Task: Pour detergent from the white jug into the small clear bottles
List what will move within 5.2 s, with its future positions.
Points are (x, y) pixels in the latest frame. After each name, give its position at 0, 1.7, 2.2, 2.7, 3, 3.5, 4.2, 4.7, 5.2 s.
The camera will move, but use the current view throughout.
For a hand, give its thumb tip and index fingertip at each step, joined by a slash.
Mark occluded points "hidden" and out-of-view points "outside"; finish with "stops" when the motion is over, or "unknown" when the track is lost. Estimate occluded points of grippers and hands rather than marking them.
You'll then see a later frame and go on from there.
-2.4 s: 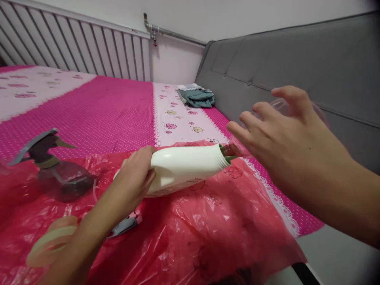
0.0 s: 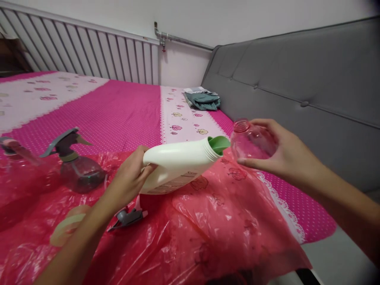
white detergent jug: (178, 166) (229, 160) (226, 163) stops
clear pink bottle: (254, 142) hidden hidden (196, 226) (181, 245) (176, 231) (161, 251) (167, 250) (169, 253)
grey and pink spray head: (128, 218) (128, 218) (128, 218) (133, 219) (138, 215) (131, 221) (117, 232) (126, 235) (144, 212)
left hand: (155, 162)/(150, 162) (206, 163)/(204, 159) (179, 156)/(182, 150) (118, 231)/(136, 217) (122, 230)/(138, 213) unknown

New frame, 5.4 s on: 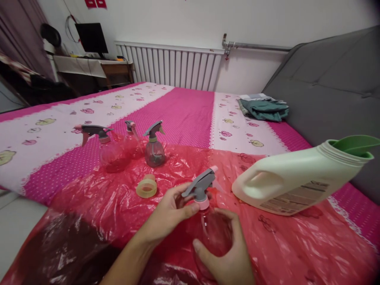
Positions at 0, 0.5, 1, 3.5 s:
clear pink bottle: (213, 236) (215, 230) (205, 247) hidden
grey and pink spray head: (202, 186) (202, 186) (211, 184) (195, 166)
left hand: (206, 203)/(206, 188) (208, 203)/(207, 185) (202, 195)/(213, 196) (193, 176)/(201, 175)
right hand: (199, 233)/(215, 212) (200, 227)/(223, 212) (216, 239)/(205, 205) unknown

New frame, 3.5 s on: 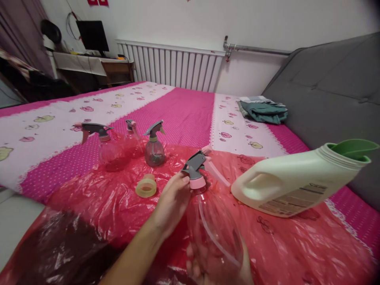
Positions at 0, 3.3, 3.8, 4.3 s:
grey and pink spray head: (197, 166) (183, 137) stops
translucent green jug cap: (146, 186) (144, 185) (245, 252) hidden
left hand: (194, 176)/(202, 175) (150, 187)/(146, 179) outside/(257, 231) (273, 169)/(264, 150)

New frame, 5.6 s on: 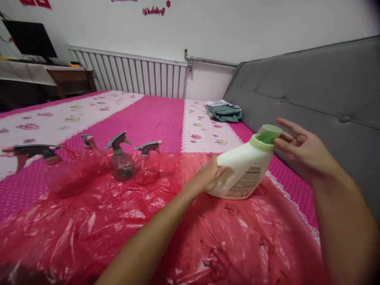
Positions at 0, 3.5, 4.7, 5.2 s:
clear pink bottle: (147, 171) (147, 171) hidden (162, 181)
grey and pink spray head: (148, 148) (148, 148) hidden (163, 152)
translucent green jug cap: (267, 137) (274, 144) stops
left hand: (226, 168)/(223, 160) (127, 152)/(130, 189) unknown
right hand: (274, 143)/(282, 120) (233, 185)/(216, 211) (218, 227)/(201, 247) (206, 240)/(197, 252)

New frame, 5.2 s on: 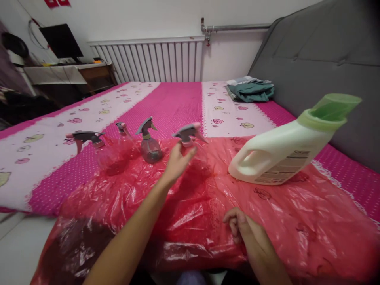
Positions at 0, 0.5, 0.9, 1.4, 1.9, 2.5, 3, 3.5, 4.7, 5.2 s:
clear pink bottle: (189, 161) (173, 168) (183, 196) (182, 195) (179, 191) (181, 194) (180, 189) (177, 188) (171, 185) (163, 184)
grey and pink spray head: (188, 133) (170, 136) (210, 202) (205, 203) (202, 190) (211, 192) (202, 192) (204, 183) (175, 155) (170, 153)
left hand: (197, 145)/(194, 142) (179, 149)/(178, 144) (192, 196)/(201, 187) (178, 198)/(190, 182) (178, 198)/(188, 177) (183, 201)/(189, 179) (181, 201)/(186, 176) (181, 198)/(179, 173) (175, 192)/(165, 171) (167, 184)/(158, 169)
right hand: (237, 214)/(226, 224) (232, 220)/(224, 227) (201, 220)/(213, 188) (200, 202)/(199, 200) (199, 203)/(187, 190) (213, 196)/(220, 176) (213, 201)/(203, 195) (209, 197)/(213, 191) (173, 152)/(175, 149) (266, 184)/(269, 169)

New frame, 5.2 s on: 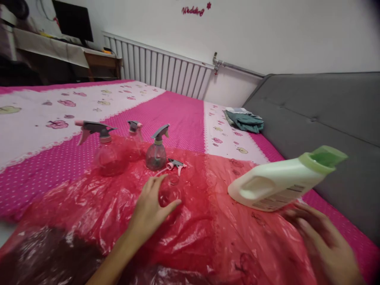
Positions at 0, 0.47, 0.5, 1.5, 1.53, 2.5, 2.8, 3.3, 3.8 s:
white detergent jug: (276, 184) (276, 184) (276, 184) (284, 183) (288, 184) (265, 205) (257, 212) (263, 202) (264, 207)
clear pink bottle: (170, 194) (206, 176) (206, 176) (201, 178) (201, 178) (202, 178) (200, 183) (200, 179) hidden
translucent green jug cap: (324, 159) (324, 159) (324, 159) (326, 156) (330, 157) (292, 158) (280, 159) (290, 153) (286, 157)
left hand: (176, 196)/(168, 176) (213, 181)/(205, 165) (212, 182)/(204, 166) (206, 183)/(200, 165) (206, 183)/(200, 166) (205, 187)/(198, 168) (201, 191)/(196, 171) (201, 190)/(195, 168) (274, 169)/(277, 148)

